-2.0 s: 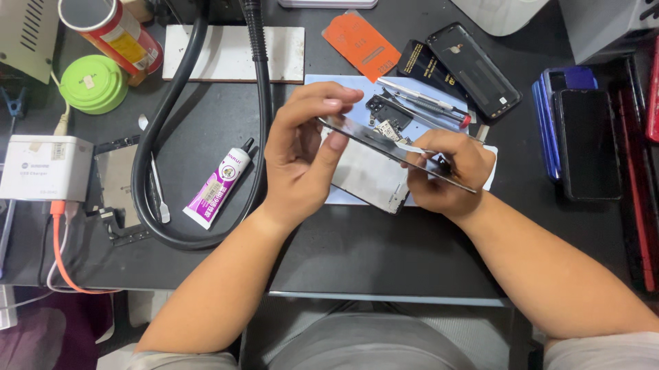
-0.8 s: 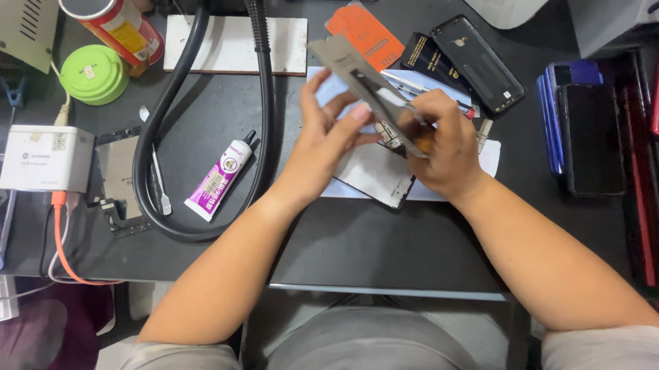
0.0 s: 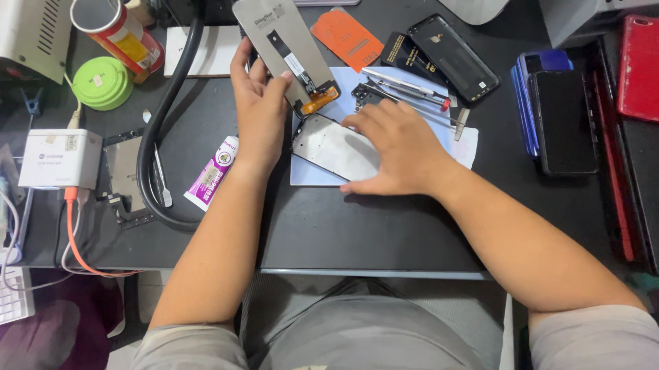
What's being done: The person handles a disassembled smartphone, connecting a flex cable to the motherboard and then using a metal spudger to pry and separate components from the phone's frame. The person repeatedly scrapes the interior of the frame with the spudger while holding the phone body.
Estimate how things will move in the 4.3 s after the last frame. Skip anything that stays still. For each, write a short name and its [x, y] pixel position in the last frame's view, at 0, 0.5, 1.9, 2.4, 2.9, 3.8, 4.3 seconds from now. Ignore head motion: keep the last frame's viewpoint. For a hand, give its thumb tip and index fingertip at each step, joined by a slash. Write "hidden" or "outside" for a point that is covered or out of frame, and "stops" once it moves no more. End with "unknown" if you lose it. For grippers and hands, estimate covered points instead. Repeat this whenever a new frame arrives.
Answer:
phone display panel with orange flex cable: [286, 53] [284, 55] [320, 85] [315, 85] stops
phone frame with silver interior: [345, 152] [352, 165] [379, 74] [344, 106] [287, 104] [282, 98] [280, 96]
left hand: [285, 77]/[250, 38] [281, 71]/[253, 38] [308, 106]/[307, 68] [309, 120]/[337, 71] [221, 75]/[303, 61] [217, 76]/[287, 44] [215, 73]/[286, 45]
right hand: [347, 190]/[349, 125] [367, 194]/[351, 139] [379, 117]/[400, 76] [353, 150]/[369, 105] [404, 107]/[424, 99] [439, 71]/[444, 64] [423, 90]/[426, 87]

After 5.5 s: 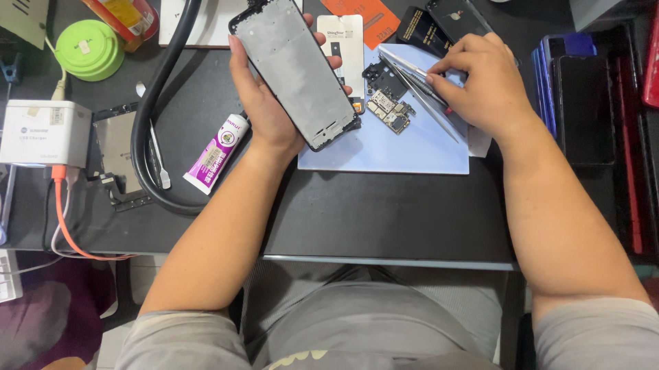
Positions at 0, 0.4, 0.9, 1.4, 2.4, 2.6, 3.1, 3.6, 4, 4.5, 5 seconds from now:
phone frame with silver interior: [295, 74] [295, 74] [295, 73] [301, 75] [339, 101] [337, 96] [314, 79] [316, 77] [315, 75] [325, 82] [323, 80]
silver metal spudger with flat blade: [414, 70] [417, 72] [426, 38] [466, 39] [423, 57] [421, 46] [397, 39] [386, 35] [380, 37] [378, 38] [390, 20]
left hand: [227, 42]/[309, 17] [229, 42]/[311, 16] [228, 41]/[309, 17] [238, 41]/[320, 22] [362, 91]/[369, 77] [359, 82]/[366, 67] [335, 56]/[332, 41] [339, 62]/[339, 50] [339, 57]/[340, 50] [351, 70]/[351, 58] [344, 61]/[349, 55]
right hand: [431, 80]/[435, 73] [428, 86]/[436, 82] [448, 51]/[443, 48] [430, 58]/[429, 48] [386, 108]/[394, 96] [396, 105]/[407, 77] [394, 85]/[400, 70] [395, 83]/[398, 68] [393, 90]/[395, 74] [381, 97]/[386, 72] [402, 72]/[406, 68]

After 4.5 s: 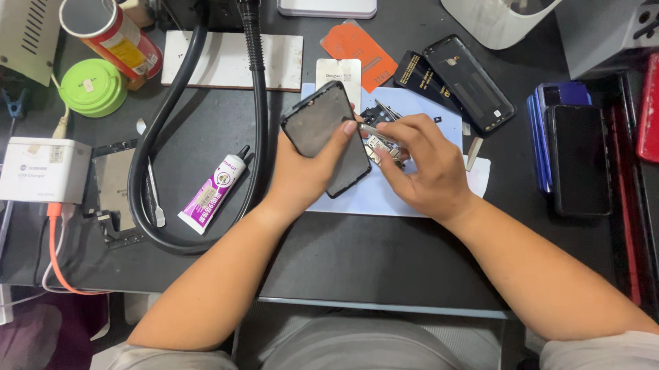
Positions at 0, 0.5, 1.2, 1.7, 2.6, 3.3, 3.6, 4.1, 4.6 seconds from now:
phone frame with silver interior: [326, 139] [324, 137] [320, 133] [325, 143] [339, 153] [331, 136] stops
silver metal spudger with flat blade: [381, 137] [395, 120] [413, 113] [429, 100] [415, 114] [415, 120] [413, 121] [414, 121] [400, 122]
left hand: [352, 126]/[352, 113] [345, 118]/[350, 110] [337, 112]/[346, 110] [315, 105]/[336, 102] [347, 131]/[323, 93] [384, 149]/[407, 170] [387, 149]/[385, 175] [390, 152]/[377, 153] [380, 149]/[374, 142]
right hand: [380, 150]/[385, 129] [401, 128]/[405, 125] [417, 120]/[408, 115] [431, 106]/[417, 107] [434, 101]/[417, 93] [425, 121]/[400, 104] [423, 123]/[399, 125] [427, 122]/[403, 122] [417, 127]/[414, 103]

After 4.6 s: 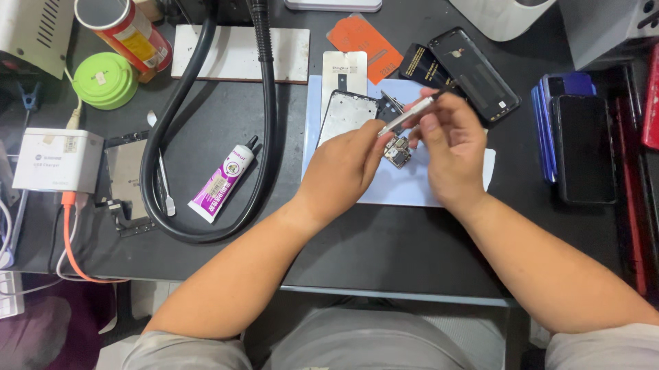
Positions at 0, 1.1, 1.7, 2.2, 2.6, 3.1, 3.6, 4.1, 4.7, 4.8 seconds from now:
phone frame with silver interior: [344, 121] [344, 121] [344, 121] [344, 121] [344, 121] [356, 139] [356, 130] [358, 137] [377, 180] [376, 181]
silver metal spudger with flat blade: [410, 113] [413, 120] [410, 118] [410, 117] [436, 126] [465, 109] [493, 99] [491, 110] [450, 158] [449, 158]
left hand: [390, 140]/[383, 134] [390, 144]/[382, 147] [389, 141]/[382, 145] [392, 147]/[391, 139] [379, 128]/[378, 120] [371, 159]/[338, 95] [380, 132]/[356, 93] [362, 118]/[368, 93] [361, 122]/[413, 145] [361, 122]/[412, 147]
right hand: [426, 119]/[423, 95] [440, 110]/[457, 97] [435, 108]/[460, 107] [397, 129]/[403, 117] [420, 103]/[424, 89] [437, 101]/[435, 87] [466, 90]/[461, 82] [446, 98]/[457, 88] [407, 143]/[421, 139] [408, 142]/[422, 138]

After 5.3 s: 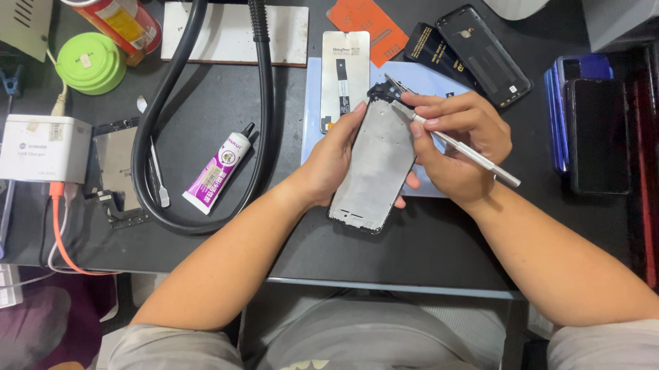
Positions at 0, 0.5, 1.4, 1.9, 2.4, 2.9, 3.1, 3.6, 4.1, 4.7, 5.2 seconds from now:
silver metal spudger with flat blade: [456, 144] [457, 143] [455, 145] [457, 143] [459, 148] [455, 147] [458, 149] [456, 148] [463, 141] [465, 146] [462, 158]
left hand: [360, 103]/[417, 128] [361, 102]/[418, 127] [359, 104]/[418, 132] [361, 106]/[419, 136] [364, 110]/[422, 144] [368, 113]/[423, 151] [369, 114]/[423, 156] [368, 115]/[424, 156] [371, 118]/[422, 147] [375, 122]/[426, 152] [373, 117]/[427, 151]

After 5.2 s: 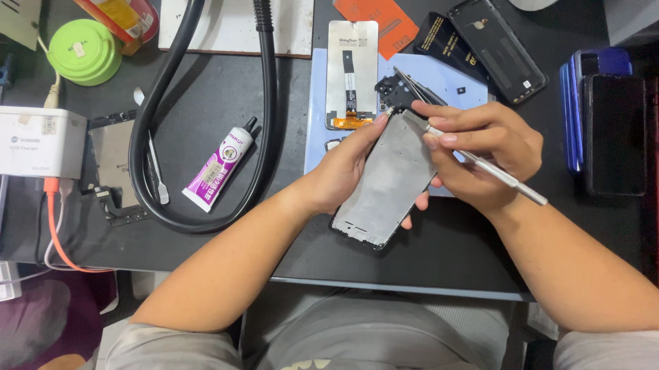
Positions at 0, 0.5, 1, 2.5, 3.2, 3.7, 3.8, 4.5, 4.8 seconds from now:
phone frame with silver interior: [387, 179] [384, 178] [382, 183] [379, 191] [367, 196] [367, 183] [365, 186] [396, 105] [339, 109]
silver metal spudger with flat blade: [475, 158] [474, 153] [484, 142] [481, 132] [447, 155] [443, 159] [459, 144] [519, 114] [460, 130]
left hand: [381, 112]/[436, 148] [383, 112]/[437, 146] [385, 118]/[435, 154] [381, 106]/[430, 174] [387, 107]/[417, 185] [384, 100]/[415, 165] [386, 102]/[418, 174] [380, 143]/[396, 109] [368, 108]/[363, 64]
right hand: [423, 134]/[444, 133] [424, 132]/[442, 131] [430, 131]/[447, 130] [417, 139]/[470, 124] [412, 146]/[441, 152] [406, 139]/[432, 145] [411, 138]/[451, 135] [468, 75]/[507, 87] [416, 114]/[453, 127]

